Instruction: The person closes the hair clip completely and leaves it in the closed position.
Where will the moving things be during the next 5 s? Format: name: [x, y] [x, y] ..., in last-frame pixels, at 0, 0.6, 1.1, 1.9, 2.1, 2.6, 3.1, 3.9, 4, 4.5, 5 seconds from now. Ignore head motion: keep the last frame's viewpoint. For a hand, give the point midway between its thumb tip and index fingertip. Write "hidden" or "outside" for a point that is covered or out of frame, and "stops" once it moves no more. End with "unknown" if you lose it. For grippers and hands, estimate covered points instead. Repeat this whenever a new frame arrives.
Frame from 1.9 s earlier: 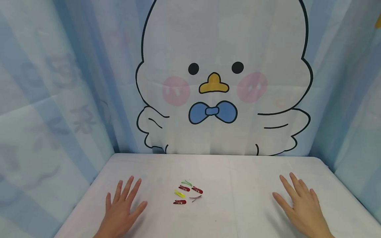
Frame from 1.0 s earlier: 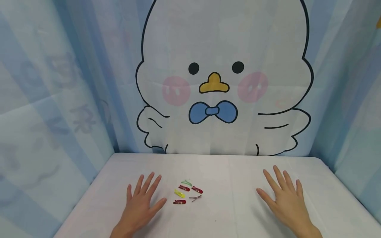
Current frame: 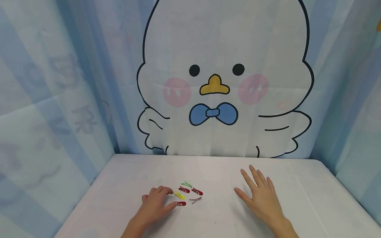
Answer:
red hair clip: [180, 204] [180, 204] [182, 206] [196, 195] [198, 193] [203, 192] [210, 191] stops
left hand: [178, 198] [180, 202] [181, 204] [194, 195] [196, 194] [201, 192] [209, 191] [213, 192] [212, 192] stops
right hand: [239, 179] [227, 177] [223, 179] [218, 182] [218, 182] [218, 185] [217, 188] [218, 192] stops

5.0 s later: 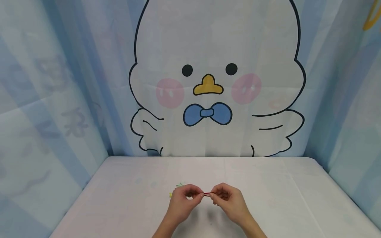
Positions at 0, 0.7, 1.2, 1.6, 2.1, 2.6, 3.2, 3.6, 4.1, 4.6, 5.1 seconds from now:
red hair clip: [207, 194] [209, 194] [209, 193] [212, 191] [218, 189] [224, 187] [231, 185] [235, 187] [235, 189] stops
yellow hair clip: [171, 195] [171, 195] [171, 195] [171, 195] [171, 195] [171, 195] [171, 195] [178, 199] [179, 198] [179, 195] [182, 191]
left hand: [204, 192] [204, 190] [199, 187] [191, 184] [178, 185] [173, 189] [173, 192] [173, 194] [173, 194] [174, 192] [177, 187]
right hand: [211, 193] [210, 193] [212, 192] [214, 191] [221, 189] [227, 188] [234, 185] [237, 186] [238, 188] [237, 189] [237, 181]

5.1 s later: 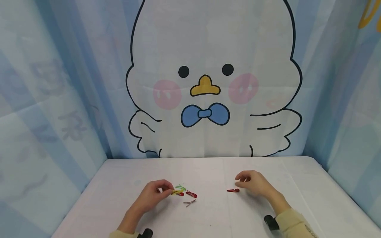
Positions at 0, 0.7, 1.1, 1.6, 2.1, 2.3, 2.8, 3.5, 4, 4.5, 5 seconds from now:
yellow hair clip: [177, 192] [183, 190] [189, 190] [194, 192] [200, 191] [201, 191] [202, 192] stops
left hand: [175, 189] [181, 186] [186, 186] [191, 188] [196, 186] [197, 187] [201, 190] stops
right hand: [236, 181] [235, 177] [230, 181] [217, 185] [207, 188] [206, 189] [207, 190] [206, 193] stops

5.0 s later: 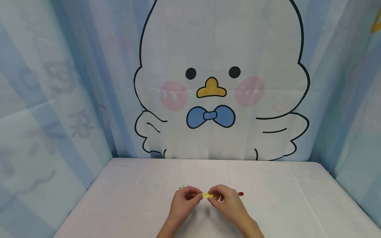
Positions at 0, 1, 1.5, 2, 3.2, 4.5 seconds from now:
yellow hair clip: [208, 196] [218, 188] [229, 182] [234, 183] [236, 188] [237, 189]
red hair clip: hidden [183, 194] [183, 194] [183, 194] [182, 194] [178, 183]
left hand: [203, 192] [188, 187] [182, 187] [178, 188] [179, 192] [175, 182]
right hand: [209, 195] [222, 189] [232, 182] [237, 183] [239, 187] [241, 178]

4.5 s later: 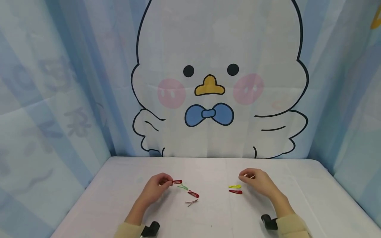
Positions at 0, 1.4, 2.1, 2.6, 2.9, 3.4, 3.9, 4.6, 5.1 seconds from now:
red hair clip: [176, 182] [192, 191] [196, 194] [201, 195] [201, 196] [201, 196] [201, 197] [203, 197] [203, 195]
left hand: [173, 181] [188, 188] [192, 191] [198, 193] stops
right hand: [239, 176] [215, 188] [206, 192] stops

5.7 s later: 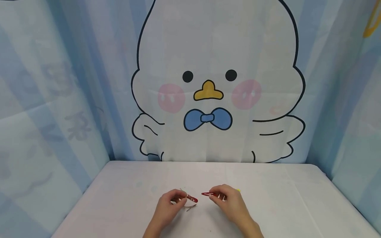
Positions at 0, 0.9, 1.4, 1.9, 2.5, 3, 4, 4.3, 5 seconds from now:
red hair clip: [209, 194] [225, 194] [234, 196] [235, 201] stops
red hair clip: [190, 207] [190, 207] [190, 207] [190, 207] [189, 205] [190, 198] [195, 196] [197, 199] [202, 204]
left hand: [188, 196] [187, 200] [187, 204] [188, 206] [187, 204] [187, 199] [191, 196] [193, 197] [199, 201]
right hand: [211, 194] [226, 194] [235, 196] [238, 199] [237, 199] [238, 191] [221, 190] [210, 195] [205, 204]

